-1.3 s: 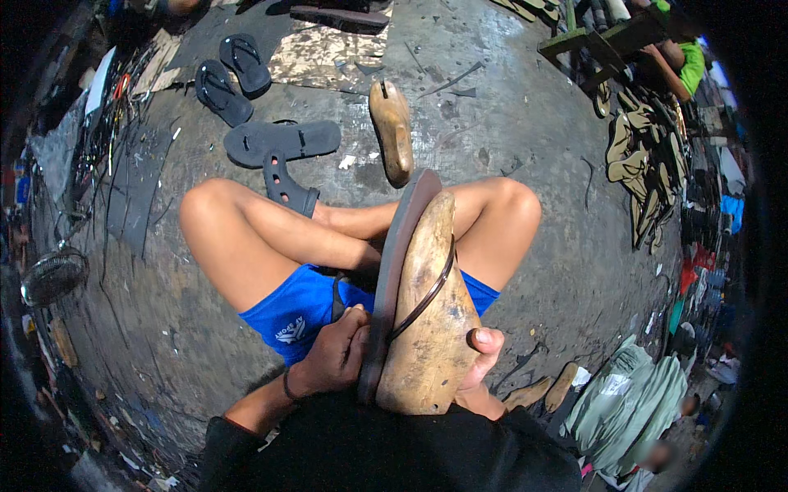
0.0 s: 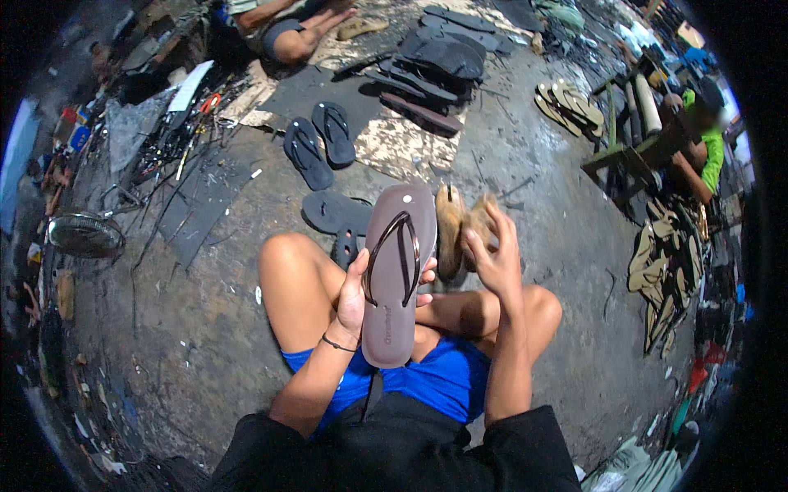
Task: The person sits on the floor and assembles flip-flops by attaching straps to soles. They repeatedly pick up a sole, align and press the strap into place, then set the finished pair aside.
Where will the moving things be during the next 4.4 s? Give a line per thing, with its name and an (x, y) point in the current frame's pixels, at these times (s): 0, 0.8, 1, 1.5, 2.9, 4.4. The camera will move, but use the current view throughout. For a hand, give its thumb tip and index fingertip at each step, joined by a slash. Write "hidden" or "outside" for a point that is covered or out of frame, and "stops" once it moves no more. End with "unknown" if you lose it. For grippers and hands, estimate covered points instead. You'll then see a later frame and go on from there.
brown flip-flop: (396, 273) (431, 283) (426, 282) (414, 232) (421, 240) (312, 127)
left hand: (358, 248)/(415, 244) (423, 338)/(420, 322) (418, 339)/(421, 323) (398, 309)/(372, 256) (407, 293)/(404, 271) (410, 176)/(406, 158)
right hand: (471, 235)/(488, 206) (462, 238)/(464, 225) (454, 239)/(454, 225) (429, 281)/(433, 249) (428, 273)/(443, 243) (446, 144)/(443, 148)

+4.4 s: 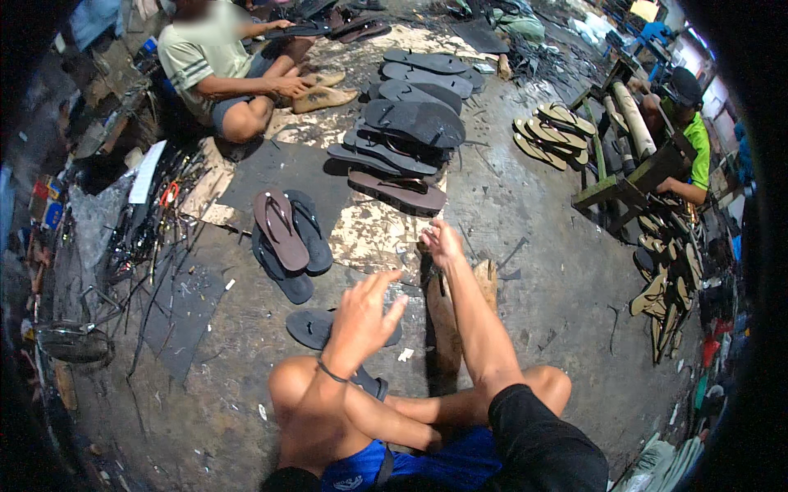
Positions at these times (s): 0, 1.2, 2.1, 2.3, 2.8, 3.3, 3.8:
brown flip-flop: (396, 191) outside (388, 471) (408, 471) (345, 406) (347, 415) (349, 416)
wooden shoe last: (441, 320) (441, 320) (441, 320) (445, 308) (433, 468) (383, 474) (391, 473)
left hand: (405, 300)/(397, 277) outside/(398, 482) (381, 472)/(374, 439) (416, 488)/(429, 452) (347, 420)/(370, 396) (318, 433)/(365, 408) (324, 438)/(375, 408)
right hand: (434, 218)/(431, 221) outside/(425, 477) (452, 337)/(480, 308) (441, 336)/(459, 317) (500, 487)/(459, 465) outside/(426, 478) outside/(435, 478)

